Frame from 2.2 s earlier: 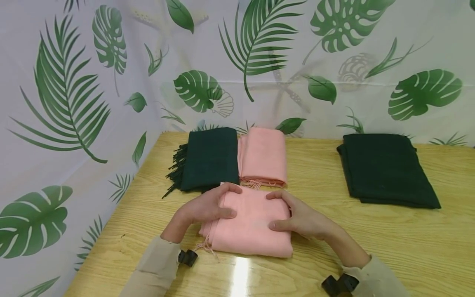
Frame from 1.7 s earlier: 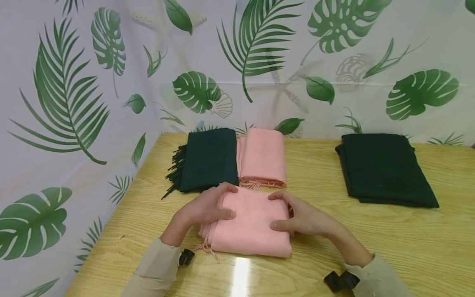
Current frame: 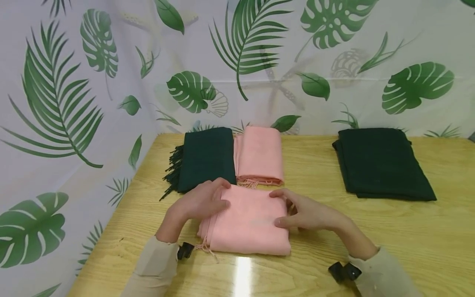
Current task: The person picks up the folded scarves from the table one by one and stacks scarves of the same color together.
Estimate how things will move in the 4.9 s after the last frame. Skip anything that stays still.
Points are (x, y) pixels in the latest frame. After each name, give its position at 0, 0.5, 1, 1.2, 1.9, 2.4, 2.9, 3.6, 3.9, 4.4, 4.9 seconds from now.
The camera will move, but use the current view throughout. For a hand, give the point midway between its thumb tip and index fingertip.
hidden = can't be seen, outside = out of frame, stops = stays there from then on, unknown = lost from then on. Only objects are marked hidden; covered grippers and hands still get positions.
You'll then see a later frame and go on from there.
left hand: (238, 191) (236, 181) (238, 168) (240, 161) (250, 159) (256, 165) (262, 168) (260, 159) (260, 151) stops
right hand: (277, 203) (286, 192) (289, 171) (288, 161) (281, 161) (277, 168) (278, 170) (281, 159) (281, 157) (279, 156) (278, 156)

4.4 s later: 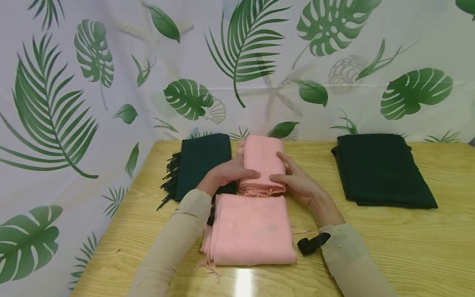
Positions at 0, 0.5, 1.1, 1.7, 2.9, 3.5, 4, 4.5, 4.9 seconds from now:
narrow folded pink scarf: (263, 164) (265, 164) (258, 163) (252, 162) (252, 163) (251, 167) (249, 169) (248, 172) (247, 177)
left hand: (261, 159) (261, 158) (252, 154) (249, 155) (248, 160) (249, 164) (245, 168) (244, 171) (244, 178)

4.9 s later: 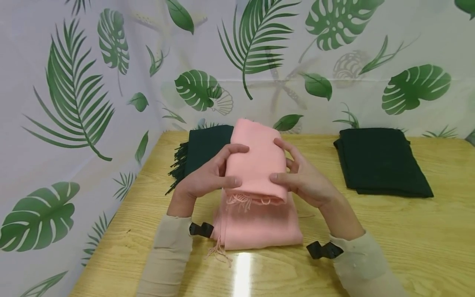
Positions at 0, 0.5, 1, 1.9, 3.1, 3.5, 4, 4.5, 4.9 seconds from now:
narrow folded pink scarf: (256, 162) (256, 167) (258, 180) (259, 192) (255, 202) stops
left hand: (253, 163) (252, 165) (251, 180) (250, 193) (247, 201) (244, 203) (246, 204) stops
right hand: (277, 156) (275, 162) (274, 175) (273, 191) (268, 200) stops

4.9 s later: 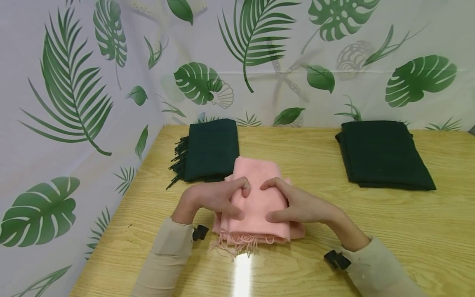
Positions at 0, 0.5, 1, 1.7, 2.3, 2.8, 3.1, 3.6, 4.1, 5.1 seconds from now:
left hand: (250, 201) (249, 201) (250, 198) (250, 195) (249, 195) (248, 193) (246, 190) (251, 188) (251, 186) (211, 148)
right hand: (269, 198) (268, 199) (267, 200) (268, 198) (268, 198) (272, 198) (275, 198) (284, 198) (289, 196) (259, 153)

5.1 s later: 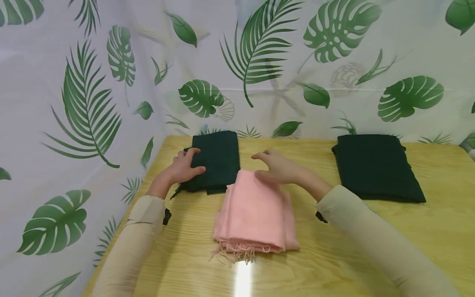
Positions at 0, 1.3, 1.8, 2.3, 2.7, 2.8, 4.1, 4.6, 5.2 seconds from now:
dark green fringed scarf: (212, 161) (214, 162) (217, 161) (225, 160) (233, 159) (235, 158) (255, 158) (261, 158) (272, 158)
left hand: (213, 158) (219, 161) (222, 160) (229, 160) (235, 159) (238, 159) (253, 159) (259, 154) (271, 158)
right hand: (259, 164) (231, 165) (235, 167) (242, 167) (249, 166) (251, 166) unknown

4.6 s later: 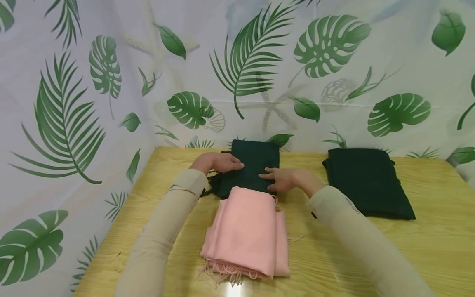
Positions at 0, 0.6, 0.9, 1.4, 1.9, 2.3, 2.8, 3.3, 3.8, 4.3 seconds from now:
dark green fringed scarf: (252, 170) (263, 170) (269, 171) (276, 173) (279, 175) (285, 175) (295, 175) stops
left hand: (250, 165) (262, 169) (267, 172) (272, 174) (276, 176) (281, 179) (290, 183) (292, 184) (298, 173) (299, 170)
right hand: (268, 179) (278, 179) (284, 179) (291, 179) (295, 178) (299, 178) (309, 180) (312, 180) (309, 178) (310, 173)

